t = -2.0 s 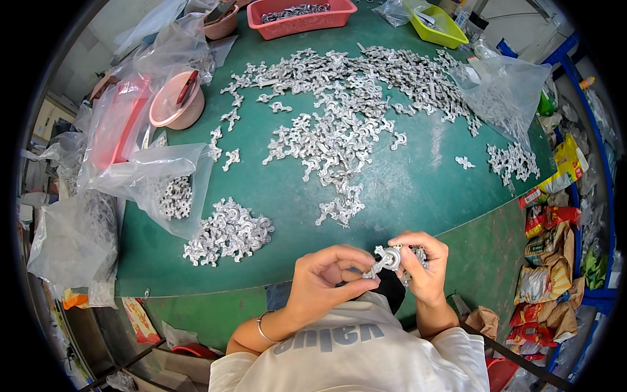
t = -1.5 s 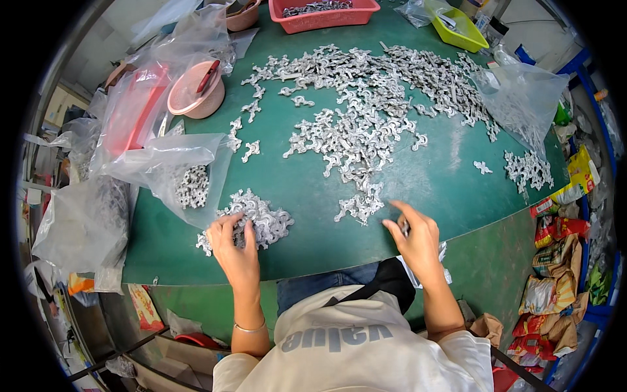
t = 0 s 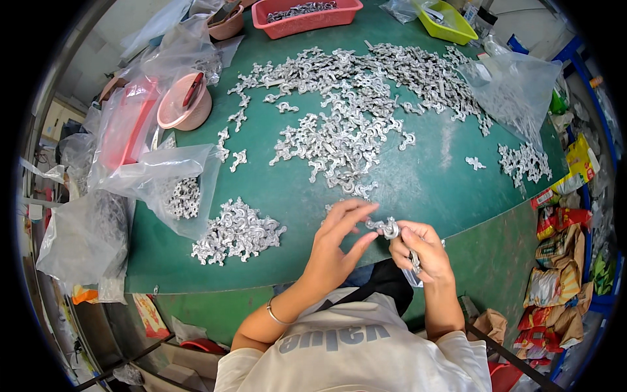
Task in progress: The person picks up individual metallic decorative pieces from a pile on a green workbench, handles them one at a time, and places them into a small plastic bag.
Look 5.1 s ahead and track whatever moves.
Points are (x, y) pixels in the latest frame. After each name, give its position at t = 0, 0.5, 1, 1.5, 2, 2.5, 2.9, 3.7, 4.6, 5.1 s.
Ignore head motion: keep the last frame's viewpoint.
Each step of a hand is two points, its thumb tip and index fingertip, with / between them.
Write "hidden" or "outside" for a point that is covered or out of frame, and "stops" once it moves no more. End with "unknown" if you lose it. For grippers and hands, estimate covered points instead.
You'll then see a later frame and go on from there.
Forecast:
silver ornamental metal piece: (388, 228) (391, 245) (337, 228) hidden hidden hidden hidden hidden hidden hidden
small silver key-shaped charm: hidden hidden hidden (366, 205) (367, 239) (280, 197) (209, 120) (196, 137) stops
silver ornamental metal piece: hidden hidden hidden hidden hidden hidden hidden (352, 215) (363, 244) (370, 247)
handful of silver metal pieces: (414, 261) (422, 259) (420, 238) (412, 238) (404, 237) (404, 232) (397, 235) hidden (406, 243) (404, 248)
left hand: (371, 237)/(374, 210) (369, 257)/(374, 237) (325, 245)/(320, 229) (261, 235)/(254, 223) (350, 240)/(353, 222) (278, 198)/(277, 194) (206, 126)/(206, 125) (313, 227)/(312, 201) (353, 261)/(353, 237) (351, 262)/(352, 244)
right hand: (404, 226)/(384, 231) (411, 237)/(403, 247) (396, 232)/(394, 230) (376, 211)/(381, 205) (382, 231)/(379, 235) (383, 227)/(377, 223) (376, 233)/(371, 229) (364, 220)/(365, 210) (379, 245)/(374, 235) (385, 233)/(388, 245)

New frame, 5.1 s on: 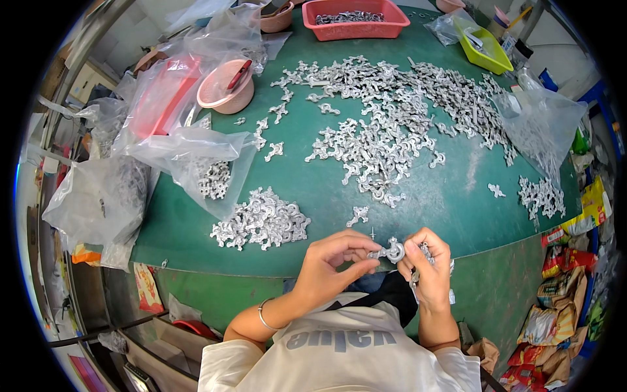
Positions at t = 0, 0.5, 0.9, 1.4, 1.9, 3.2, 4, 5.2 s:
silver ornamental metal piece: (393, 252) (393, 256) (267, 226) hidden hidden hidden hidden hidden
silver ornamental metal piece: (359, 215) (359, 215) (359, 215) (377, 224) (380, 240) (386, 251) stops
handful of silver metal pieces: (424, 258) (421, 261) (389, 230) (406, 237) (413, 256) (423, 264) (413, 277) (429, 274)
left hand: (374, 264)/(378, 247) (369, 269)/(374, 251) (276, 230)/(272, 222) (339, 243)/(337, 217) (362, 249)/(367, 234) (369, 252)/(376, 242) (367, 249)/(375, 243) (368, 254)/(377, 239)
right hand: (408, 241)/(410, 253) (407, 241)/(407, 253) (375, 230)/(382, 215) (385, 229)/(381, 231) (390, 248)/(389, 248) (410, 248)/(405, 261) (418, 250)/(401, 265) (401, 267)/(407, 263)

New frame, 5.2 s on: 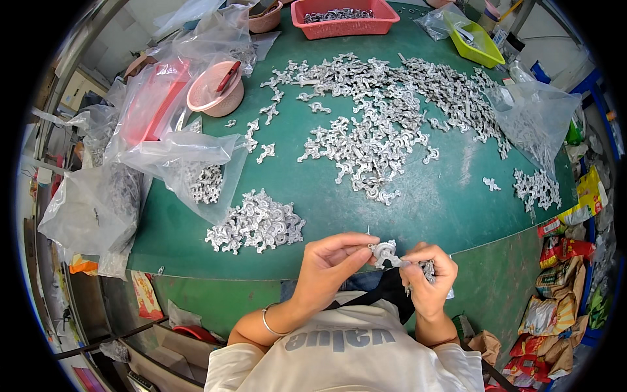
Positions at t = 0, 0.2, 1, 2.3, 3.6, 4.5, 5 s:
silver ornamental metal piece: (384, 253) (393, 256) (421, 259) hidden hidden hidden hidden
handful of silver metal pieces: (427, 271) (428, 275) (423, 271) (430, 282) (454, 293) (447, 295) (428, 285)
left hand: (366, 254)/(374, 238) (375, 251)/(385, 236) (401, 266)/(412, 259) (419, 284)/(429, 267) (432, 291)/(440, 269) (434, 281)/(432, 287) (414, 282)/(418, 273)
right hand: (399, 265)/(405, 261) (400, 277)/(410, 267) (444, 240)/(428, 245) (448, 261)/(437, 263) (449, 287)/(454, 278) (465, 279)/(452, 283) (441, 273)/(435, 276)

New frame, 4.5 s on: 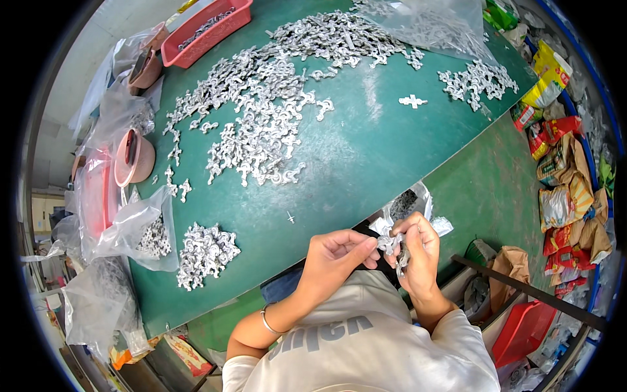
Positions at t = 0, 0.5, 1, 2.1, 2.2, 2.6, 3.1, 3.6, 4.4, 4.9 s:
handful of silver metal pieces: (396, 250) (411, 232) (416, 217) hidden hidden hidden hidden hidden hidden hidden
small heap of silver metal pieces: (206, 254) (206, 254) (206, 254) (206, 254) (206, 254) (206, 254) (206, 254) (206, 254) (209, 255) (212, 233)
large pile of silver metal pieces: (267, 98) (267, 98) (267, 98) (267, 87) (264, 86) (263, 84) (268, 89) stops
left hand: (371, 242)/(375, 247) (360, 247)/(364, 235) unknown
right hand: (411, 224)/(399, 234) (418, 215)/(413, 220) (414, 206)/(415, 206) (287, 131)/(275, 111) (277, 121)/(265, 103) (195, 150)/(178, 141) (258, 119)/(238, 119) (176, 125)/(163, 116) (244, 268)/(192, 239) (211, 236)/(199, 216)

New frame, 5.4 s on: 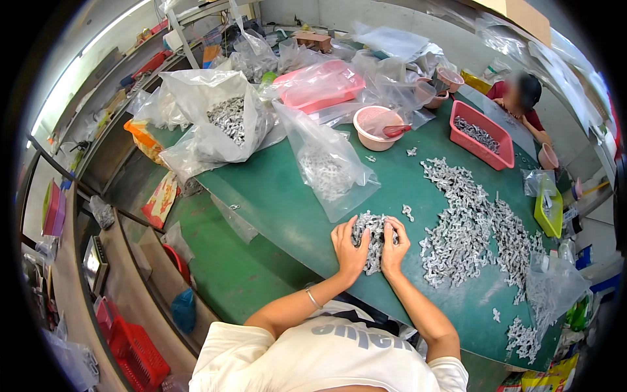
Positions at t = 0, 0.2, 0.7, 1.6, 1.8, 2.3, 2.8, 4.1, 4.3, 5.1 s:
small heap of silver metal pieces: (371, 236) (373, 236) (371, 239) (381, 229) (387, 223) (396, 205) (289, 92) hidden hidden hidden
left hand: (366, 232)/(355, 219) (369, 230)/(358, 216) (371, 229)/(361, 211) (381, 224)/(376, 208) (388, 220)/(385, 203) (399, 204)/(396, 186) (288, 89)/(277, 72) (226, 119)/(228, 102) (340, 242)/(350, 227) (352, 276)/(362, 253)
right hand: (386, 226)/(387, 222) (388, 226)/(389, 219) (389, 231)/(390, 219) (390, 230)/(399, 213) (394, 224)/(403, 208) (408, 206)/(412, 191) (305, 90)/(306, 77) (348, 179)/(345, 162) (382, 268)/(385, 242) (363, 282)/(375, 248)

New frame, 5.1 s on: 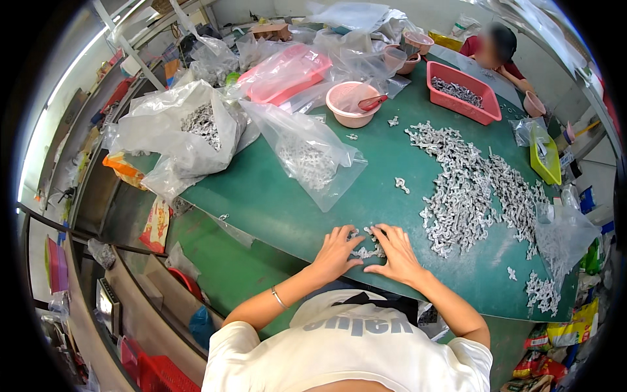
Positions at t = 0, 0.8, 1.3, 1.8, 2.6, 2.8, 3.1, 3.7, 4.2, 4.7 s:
small bunch of silver metal pieces: (368, 245) (352, 230) (355, 258) (350, 269) (346, 265) (340, 257) (207, 152) hidden hidden hidden
left hand: (358, 262)/(363, 236) (356, 232)/(353, 220) (349, 240)/(363, 243) (350, 253)/(360, 252) (341, 247)/(353, 247) (331, 237)/(342, 239) (195, 143)/(199, 139) (263, 161)/(245, 137) outside outside
right hand: (370, 266)/(375, 228) (391, 227)/(397, 225) (372, 255)/(375, 237) (395, 245)/(395, 236) (357, 252)/(353, 238) (353, 257)/(348, 243) (363, 258)/(358, 252) (419, 264)/(422, 254) (446, 271)/(455, 261) (434, 243)/(443, 229)

